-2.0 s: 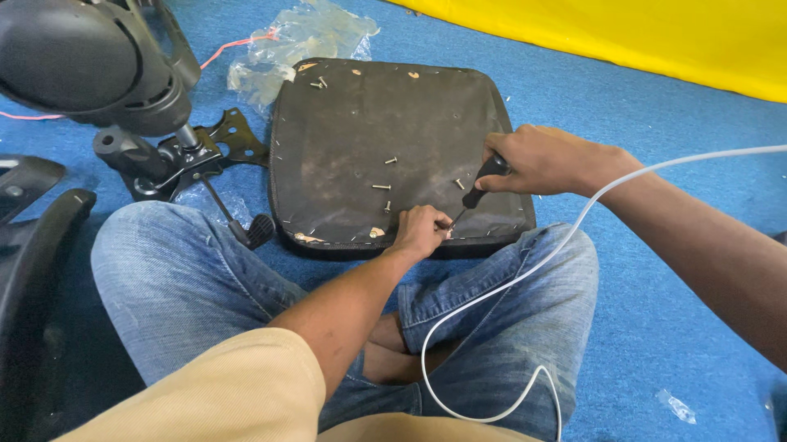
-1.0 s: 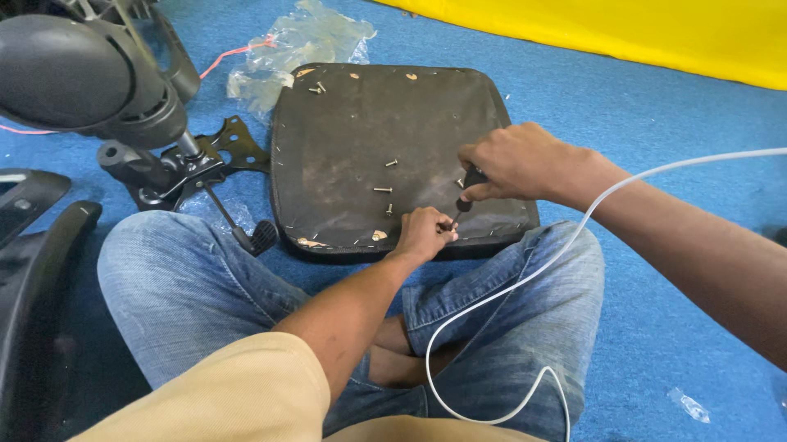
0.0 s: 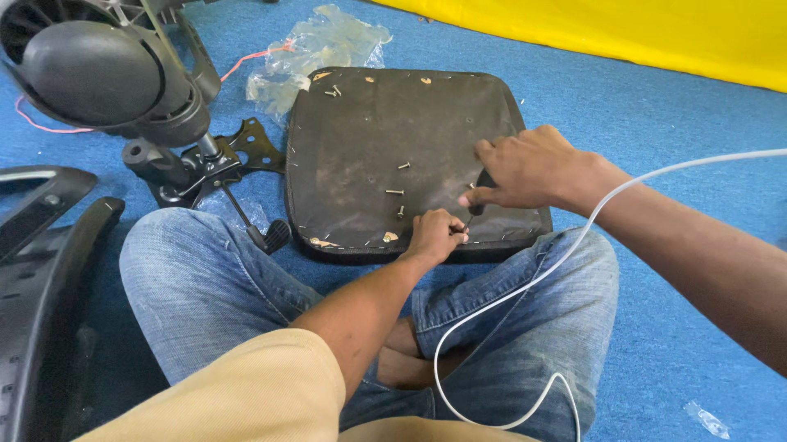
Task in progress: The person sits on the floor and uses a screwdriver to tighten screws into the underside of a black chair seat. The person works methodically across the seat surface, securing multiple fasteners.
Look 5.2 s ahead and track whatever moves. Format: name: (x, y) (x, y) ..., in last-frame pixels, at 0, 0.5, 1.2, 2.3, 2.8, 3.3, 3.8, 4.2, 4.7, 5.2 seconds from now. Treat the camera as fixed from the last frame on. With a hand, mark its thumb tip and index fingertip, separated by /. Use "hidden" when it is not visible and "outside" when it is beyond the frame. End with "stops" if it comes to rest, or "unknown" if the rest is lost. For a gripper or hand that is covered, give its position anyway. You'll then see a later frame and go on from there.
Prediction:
right hand: (468, 203)/(496, 161) (477, 184)/(522, 177) (490, 225)/(479, 188) (483, 199)/(484, 173) (491, 209)/(484, 186) (499, 216)/(486, 183) (489, 208)/(482, 166) (489, 195)/(537, 181) (469, 184)/(501, 170) (469, 190)/(495, 173)

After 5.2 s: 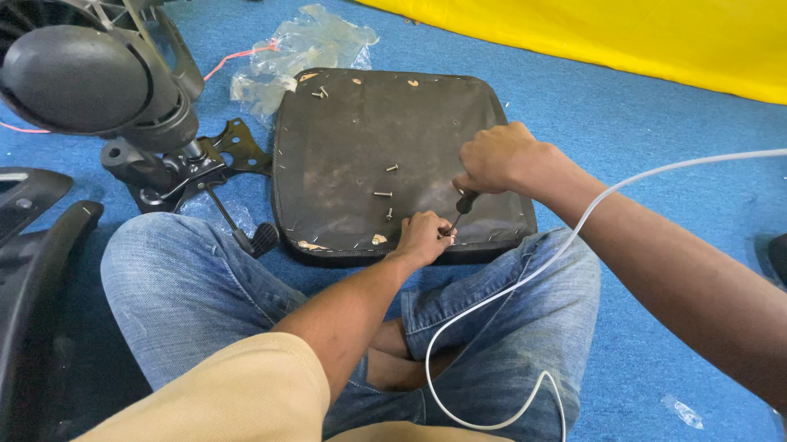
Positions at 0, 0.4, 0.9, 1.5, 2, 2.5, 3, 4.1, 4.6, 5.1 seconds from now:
black-handled screwdriver: (466, 201) (462, 202) (465, 206) (466, 206) (472, 204) (477, 202) (474, 202) (475, 210) stops
right hand: (461, 193)/(486, 176) (471, 202)/(460, 176) (468, 211)/(460, 183) (466, 211)/(460, 186) (480, 210)/(475, 188) (499, 203)/(478, 189) (467, 193)/(491, 178) (477, 215)/(488, 202) (507, 228)/(479, 200) (488, 212)/(488, 206)

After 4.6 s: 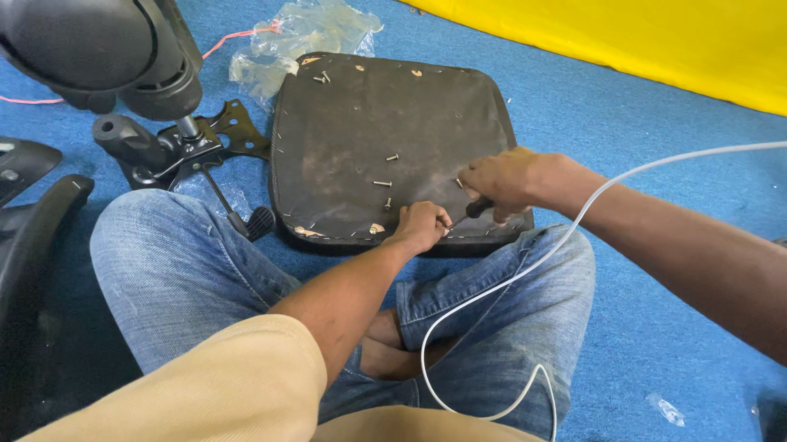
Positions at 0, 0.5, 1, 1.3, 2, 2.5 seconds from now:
black-handled screwdriver: (477, 207) (474, 206) (465, 193) (456, 188) (413, 131) (360, 86)
small metal screw: (446, 230) (445, 230) (448, 229) (445, 226) (422, 226) (422, 226)
long metal screw: (382, 184) (382, 184) (382, 184) (382, 184) (371, 170) (272, 56)
left hand: (444, 231)/(449, 229) (445, 229)/(449, 227) (443, 229)/(448, 227) (440, 229)/(443, 215) (373, 172)/(375, 169) (273, 59)/(266, 60)
right hand: (501, 222)/(475, 194) (483, 206)/(484, 200) (468, 198)/(482, 191) (458, 193)/(468, 183) (424, 137)/(443, 135) (373, 90)/(377, 82)

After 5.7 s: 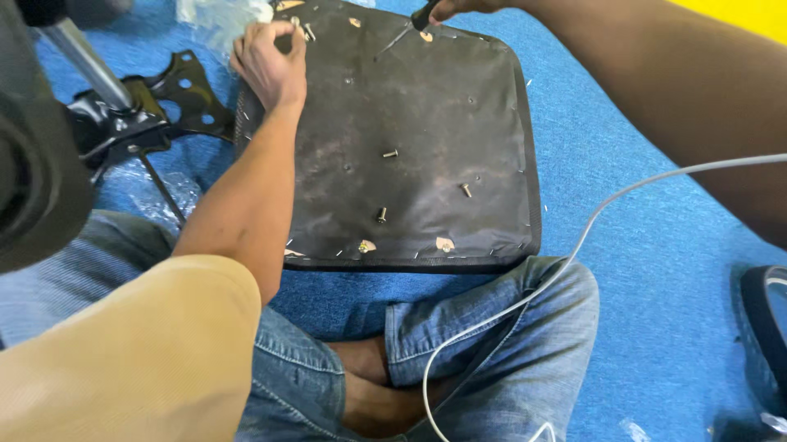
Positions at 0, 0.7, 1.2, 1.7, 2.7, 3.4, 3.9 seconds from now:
long metal screw: (298, 29) (279, 8) (291, 4) (289, 5) outside (331, 16) outside
left hand: (301, 35)/(290, 34) (280, 6)/(274, 3) (296, 16)/(288, 6) (288, 9)/(285, 4) (288, 5)/(288, 2) (335, 16)/(328, 17) outside

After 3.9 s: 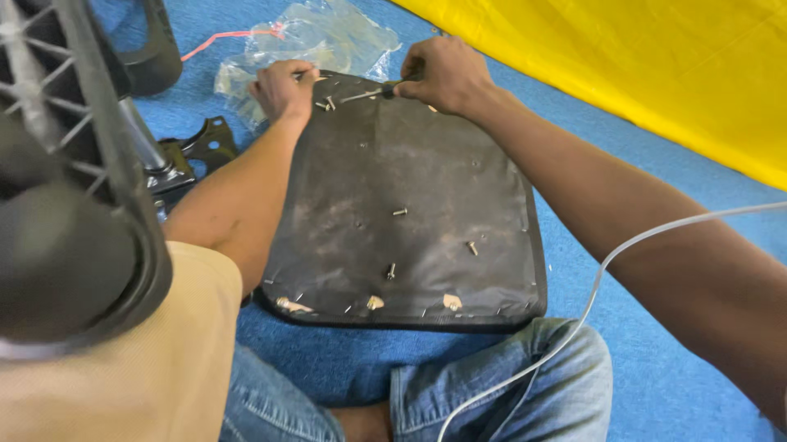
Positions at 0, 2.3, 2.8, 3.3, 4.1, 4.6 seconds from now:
black-handled screwdriver: (386, 91) (382, 74) (377, 76) (372, 79) stops
long metal screw: (312, 75) (343, 105) (342, 102) (344, 107) stops
left hand: (317, 73)/(314, 72) (338, 109)/(338, 105) (339, 109)/(340, 105) (343, 112)/(343, 104) stops
right hand: (402, 94)/(413, 78) (397, 76)/(396, 61) unknown

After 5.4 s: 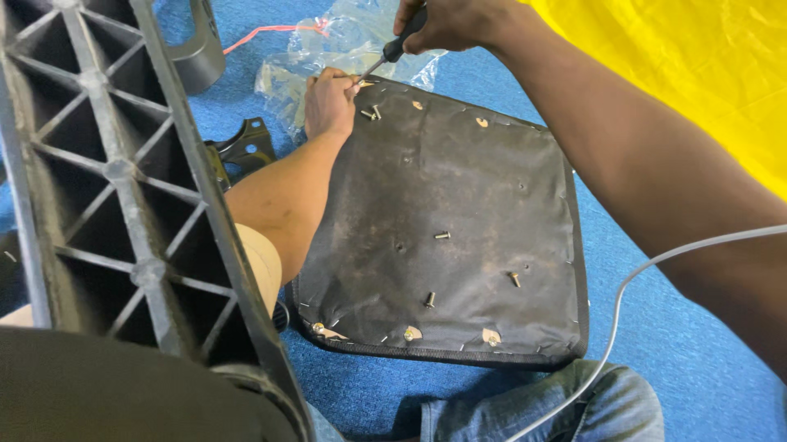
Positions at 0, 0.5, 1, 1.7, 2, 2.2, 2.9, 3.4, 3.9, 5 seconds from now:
black-handled screwdriver: (392, 52) (405, 57) (415, 62) (413, 59) (410, 58) (409, 55) (402, 51) (401, 51) (490, 131) (484, 202)
long metal screw: (358, 81) (362, 84) (368, 86) (365, 87) (366, 87) (367, 83) (366, 83) (367, 85) (376, 82) (413, 221)
left hand: (351, 89)/(356, 84) (359, 88)/(362, 83) (366, 94)/(369, 88) (364, 94)/(364, 93) (363, 91)/(364, 88) (364, 90)/(365, 86) (365, 90)/(364, 85) (365, 89)/(361, 88) (376, 94)/(373, 87) (414, 226)/(413, 217)
right hand: (409, 51)/(403, 28) (420, 59)/(416, 42) (433, 73)/(431, 53) (433, 69)/(427, 51) (431, 68)/(423, 50) (428, 66)/(420, 47) (420, 59)/(404, 43) (409, 49)/(411, 37) (504, 130)/(508, 118) (502, 207)/(498, 185)

